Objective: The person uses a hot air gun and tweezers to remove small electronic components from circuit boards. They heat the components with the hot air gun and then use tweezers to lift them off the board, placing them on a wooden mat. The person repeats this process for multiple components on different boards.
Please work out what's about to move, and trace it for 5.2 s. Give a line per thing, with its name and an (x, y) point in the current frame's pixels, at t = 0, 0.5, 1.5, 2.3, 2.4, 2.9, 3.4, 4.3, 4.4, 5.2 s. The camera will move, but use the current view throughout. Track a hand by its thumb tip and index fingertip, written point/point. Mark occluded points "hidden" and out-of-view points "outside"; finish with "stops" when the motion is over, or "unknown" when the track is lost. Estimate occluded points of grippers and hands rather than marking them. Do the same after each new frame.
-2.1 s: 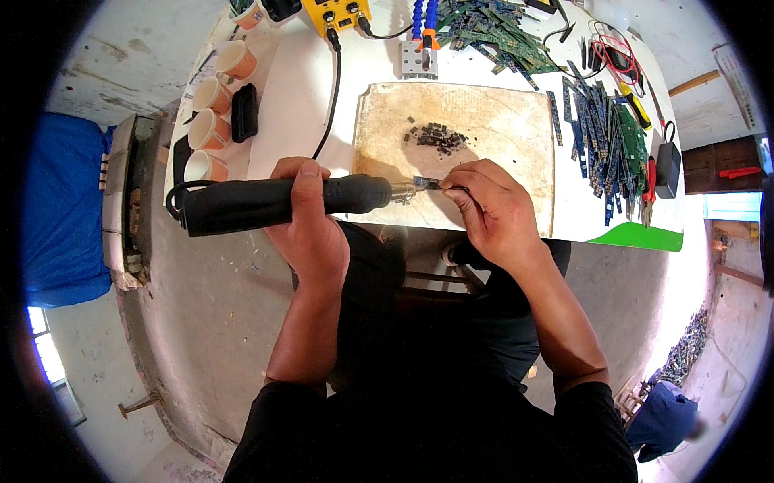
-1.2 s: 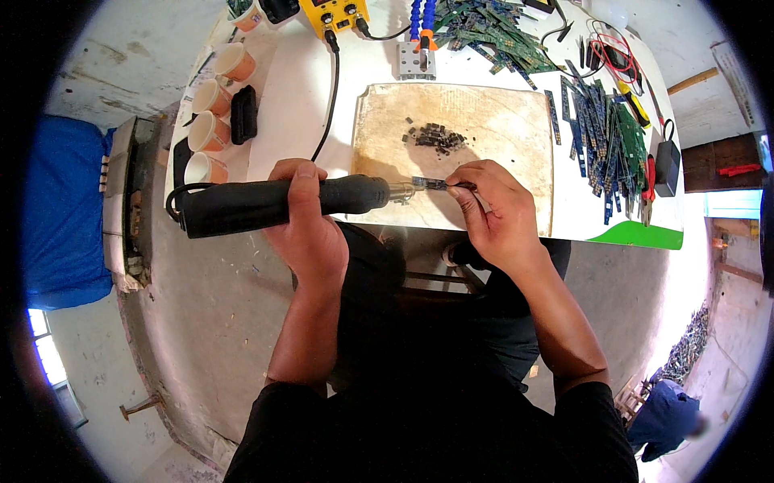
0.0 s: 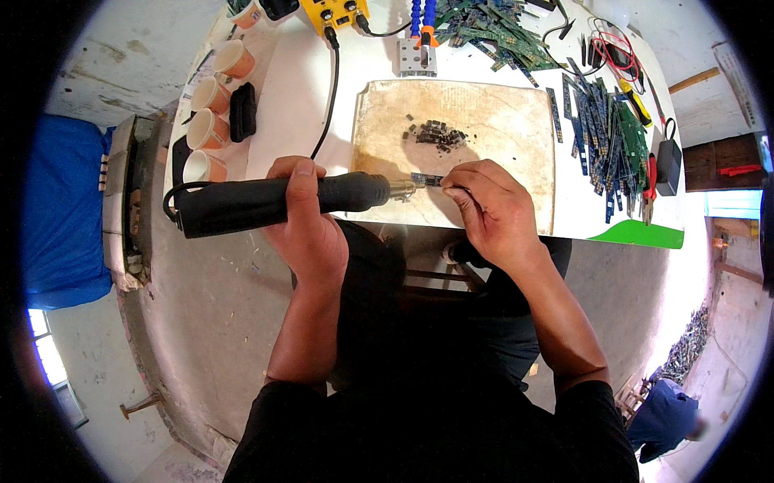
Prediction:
black hot air gun: (287, 199) (284, 200) (301, 192) stops
black tweezers: (460, 187) (474, 160) (475, 180) stops
left hand: (304, 167)/(309, 176) (299, 167)/(306, 174) (320, 164)/(322, 162) stops
right hand: (457, 191)/(452, 185) (478, 169)/(475, 161) (478, 183)/(475, 175) stops

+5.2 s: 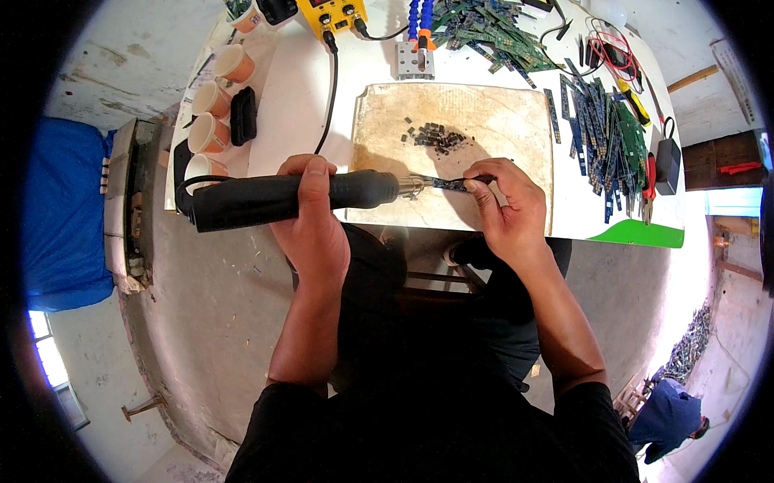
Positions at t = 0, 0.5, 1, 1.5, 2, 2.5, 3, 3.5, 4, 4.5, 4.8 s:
black hot air gun: (299, 196) (296, 197) (288, 199) (290, 198) (293, 199) (294, 199) (293, 200) (291, 201) (291, 199) (305, 200) (322, 200)
black tweezers: (472, 179) (482, 149) (465, 177) (465, 180) (466, 182) (465, 182) (463, 182) (464, 183) (470, 144) (498, 192) (501, 198)
left hand: (318, 167)/(320, 168) (310, 167)/(316, 168) (299, 168)/(306, 170) (303, 167)/(308, 169) (312, 170)/(317, 170) (312, 170)/(317, 171) (311, 169)/(315, 171) (307, 169)/(313, 173) (305, 170)/(314, 174) (325, 168)/(329, 174) (344, 169)/(347, 174)
right hand: (474, 183)/(473, 175) (486, 157)/(485, 148) (468, 183)/(466, 173) (468, 185)/(468, 177) (468, 186)/(468, 179) (469, 185)/(468, 179) (468, 185)/(466, 179) (470, 186)/(468, 180) (473, 152)/(475, 141) (502, 197)/(503, 189) (504, 202)/(504, 195)

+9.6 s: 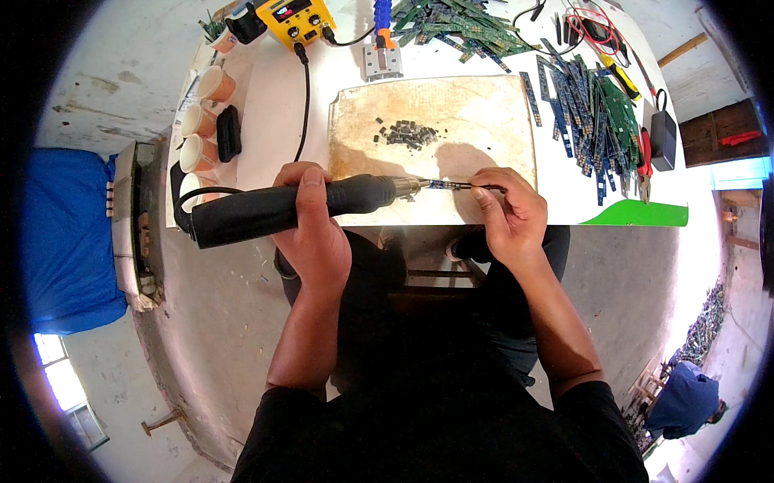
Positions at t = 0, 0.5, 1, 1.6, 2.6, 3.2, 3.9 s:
black hot air gun: (295, 205) (297, 206) (294, 208) (290, 208) (289, 210) (295, 209) (317, 202)
black tweezers: (479, 186) (491, 205) (485, 194) (460, 197) (460, 194) (466, 169) (507, 180)
left hand: (312, 177)/(318, 181) (314, 175)/(318, 182) (311, 178)/(314, 182) (309, 178)/(312, 185) (309, 179)/(310, 181) (315, 178)/(314, 184) (338, 173)/(339, 177)
right hand: (481, 190)/(478, 182) (497, 211)/(501, 203) (488, 199)/(491, 189) (462, 202)/(464, 190) (461, 198)/(462, 188) (472, 172)/(471, 163) (514, 182)/(515, 177)

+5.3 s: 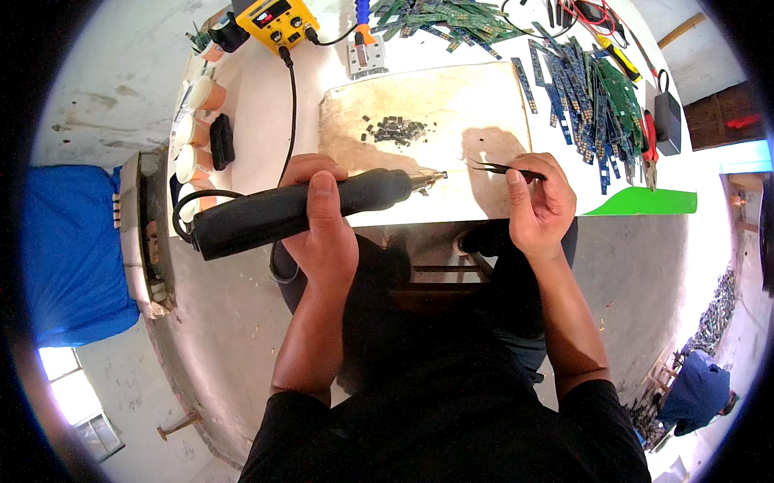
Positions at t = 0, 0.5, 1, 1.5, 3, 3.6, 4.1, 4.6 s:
black tweezers: (504, 169) (505, 168) (505, 169) (506, 166) (490, 172) stops
right hand: (511, 172)/(515, 166) (513, 171)/(515, 163) (512, 171)/(515, 165) (513, 170)/(515, 164) (493, 176)/(491, 168) stops

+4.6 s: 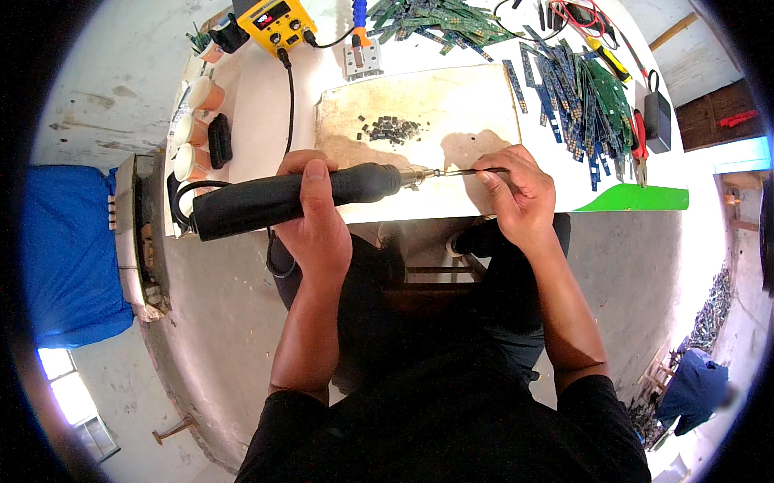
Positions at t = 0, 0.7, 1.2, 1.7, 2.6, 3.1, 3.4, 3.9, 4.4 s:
black hot air gun: (301, 197) (300, 196) (299, 201) (258, 217) (246, 220) (250, 215) (264, 207) stops
black tweezers: (479, 170) (479, 172) (481, 171) (443, 132) (423, 177) stops
left hand: (313, 167)/(324, 170) (313, 167)/(326, 172) (310, 173)/(322, 176) (259, 186)/(273, 187) (256, 187)/(263, 193) (260, 181)/(264, 185) (280, 179)/(280, 178) stops
right hand: (487, 173)/(482, 166) (487, 174)/(482, 169) (489, 174)/(486, 168) (452, 134)/(451, 125) (428, 181)/(426, 175) stops

